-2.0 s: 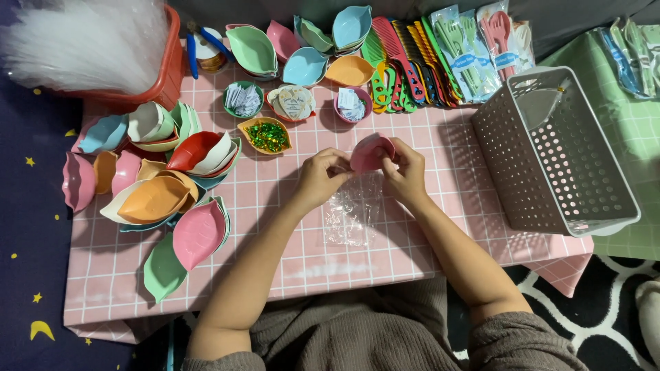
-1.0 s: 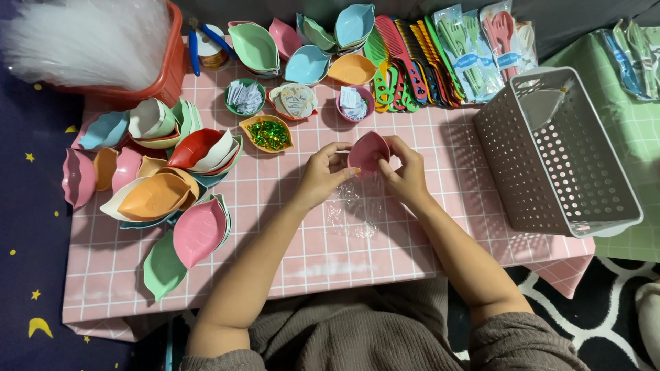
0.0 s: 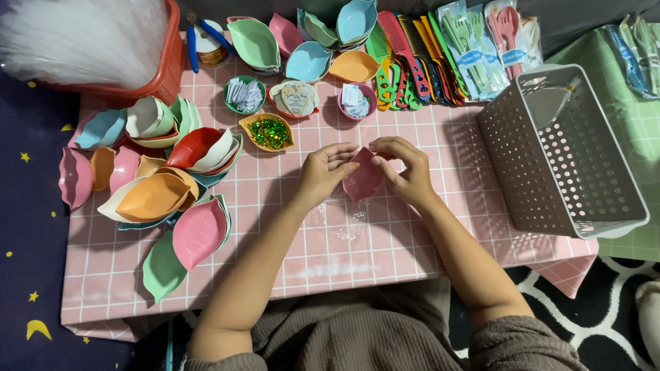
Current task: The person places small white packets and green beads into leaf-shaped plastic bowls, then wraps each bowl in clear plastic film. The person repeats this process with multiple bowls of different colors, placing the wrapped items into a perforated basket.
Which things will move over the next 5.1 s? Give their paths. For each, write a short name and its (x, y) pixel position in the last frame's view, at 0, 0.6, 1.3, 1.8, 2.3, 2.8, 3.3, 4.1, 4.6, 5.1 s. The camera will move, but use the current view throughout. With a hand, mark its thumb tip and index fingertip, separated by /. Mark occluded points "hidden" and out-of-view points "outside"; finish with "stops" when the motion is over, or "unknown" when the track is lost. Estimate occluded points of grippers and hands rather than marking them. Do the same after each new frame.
pink leaf-shaped bowl: (362, 174) (361, 170) (353, 173) (362, 169) (360, 186) (354, 181) stops
clear plastic bag: (349, 204) (337, 200) (343, 187) (355, 194) (359, 196) (358, 191) (358, 188) (357, 188) (351, 195) (349, 191)
small white packet: hidden hidden hidden hidden hidden hidden hidden (351, 128) (349, 150) (351, 151)
left hand: (358, 164)/(357, 144) (353, 180)/(344, 132) (353, 165)/(349, 139) (358, 160)/(357, 129) (356, 163)/(360, 150) (342, 157)/(341, 154) (346, 165)/(344, 158) (347, 163)/(346, 158) (343, 163)/(341, 157) (358, 177)/(336, 148)
right hand: (370, 157)/(368, 149) (385, 165)/(372, 139) (360, 177)/(364, 140) (375, 159)/(376, 147) (371, 155)/(373, 148) (376, 116)/(372, 111) (351, 100)/(344, 79) (354, 122)/(357, 114) (356, 149)/(354, 147) (352, 159)/(358, 151)

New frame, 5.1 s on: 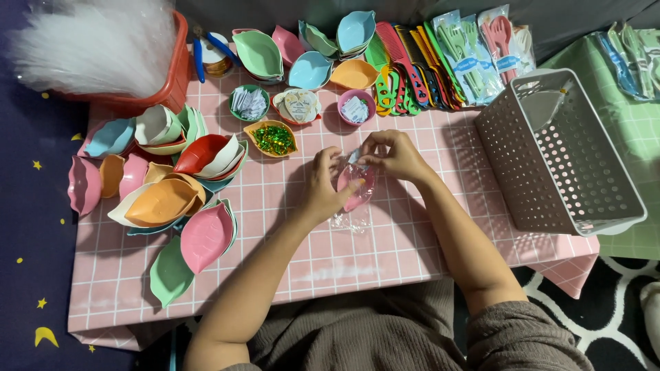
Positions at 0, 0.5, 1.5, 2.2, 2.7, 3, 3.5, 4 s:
pink leaf-shaped bowl: (356, 185) (357, 173) (348, 164) (357, 175) (360, 175) (359, 185) (353, 187) (352, 174)
clear plastic bag: (354, 196) (356, 180) (350, 171) (360, 180) (361, 181) (360, 185) (355, 185) (353, 172)
small white packet: (355, 157) (361, 163) (350, 160) (358, 168) (359, 169) (359, 183) (349, 190) (350, 177)
left hand: (362, 182)/(340, 154) (361, 195)/(345, 147) (359, 187)/(337, 141) (340, 163)/(338, 147) (340, 162)/(344, 149) (346, 162)/(351, 151) (343, 161)/(346, 159) (332, 154)/(332, 156)
right hand: (356, 164)/(361, 156) (361, 157)/(364, 148) (359, 153)/(361, 130) (356, 149)/(355, 139) (359, 145)/(359, 140) (356, 146)/(361, 154) (356, 154)/(361, 160) (355, 151)/(348, 134)

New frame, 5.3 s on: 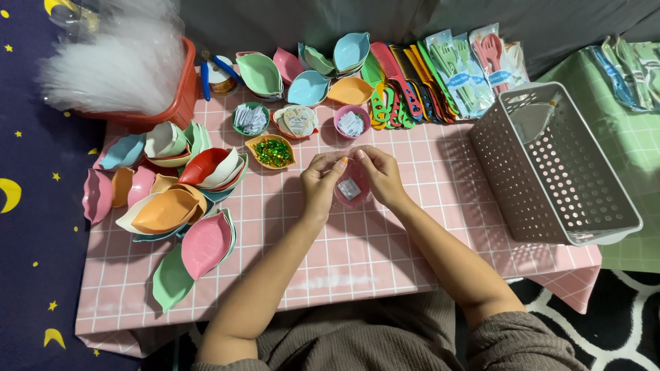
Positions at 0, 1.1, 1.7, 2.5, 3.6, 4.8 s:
pink leaf-shaped bowl: (351, 184) (348, 195) (356, 198) (350, 198) (351, 198) (360, 189)
clear plastic bag: (351, 181) (348, 192) (354, 195) (348, 196) (350, 196) (357, 187)
small white packet: (349, 188) (347, 198) (356, 199) (348, 198) (351, 199) (360, 190)
left hand: (349, 158)/(349, 151) (345, 161)/(345, 157) (352, 165)/(349, 157) (343, 167)/(344, 159) (339, 172)/(348, 154) (282, 167)/(275, 154)
right hand: (358, 149)/(346, 153) (352, 161)/(344, 166) (359, 157)/(355, 171) (349, 161)/(342, 173) (350, 156)/(345, 168) (367, 144)/(353, 157)

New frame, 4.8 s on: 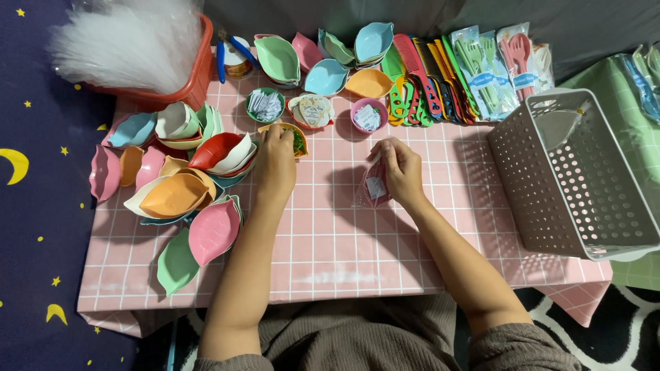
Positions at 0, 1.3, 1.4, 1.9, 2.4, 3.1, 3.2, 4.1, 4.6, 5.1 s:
pink leaf-shaped bowl: (375, 185) (364, 199) (363, 199) (367, 196) (371, 193) (372, 196) (371, 196) (364, 205) stops
clear plastic bag: (372, 183) (362, 197) (361, 197) (365, 194) (369, 192) (371, 195) (370, 195) (362, 202) stops
small white packet: (375, 187) (362, 206) (359, 207) (364, 201) (369, 198) (369, 199) (369, 201) (361, 210) stops
small shiny green-gold twist tie: hidden (352, 161) (352, 161) (357, 161) (363, 161) (361, 170) (361, 170) (358, 177) (354, 175) (358, 171)
left hand: (295, 158)/(289, 143) (350, 164)/(351, 152) (350, 163)/(350, 151) (356, 161)/(356, 153) (358, 163)/(360, 150) (366, 167)/(367, 152) (364, 168)/(366, 153) (362, 177)/(362, 155) (357, 175)/(359, 152) (358, 172)/(362, 154)
right hand: (386, 140)/(371, 153) (353, 167)/(358, 162) (351, 169)/(355, 165) (358, 159)/(363, 156) (363, 155)/(369, 151) (355, 165)/(365, 154) (355, 164)/(365, 155) (355, 171)/(357, 163) (355, 172)/(359, 160) (358, 170)/(362, 160)

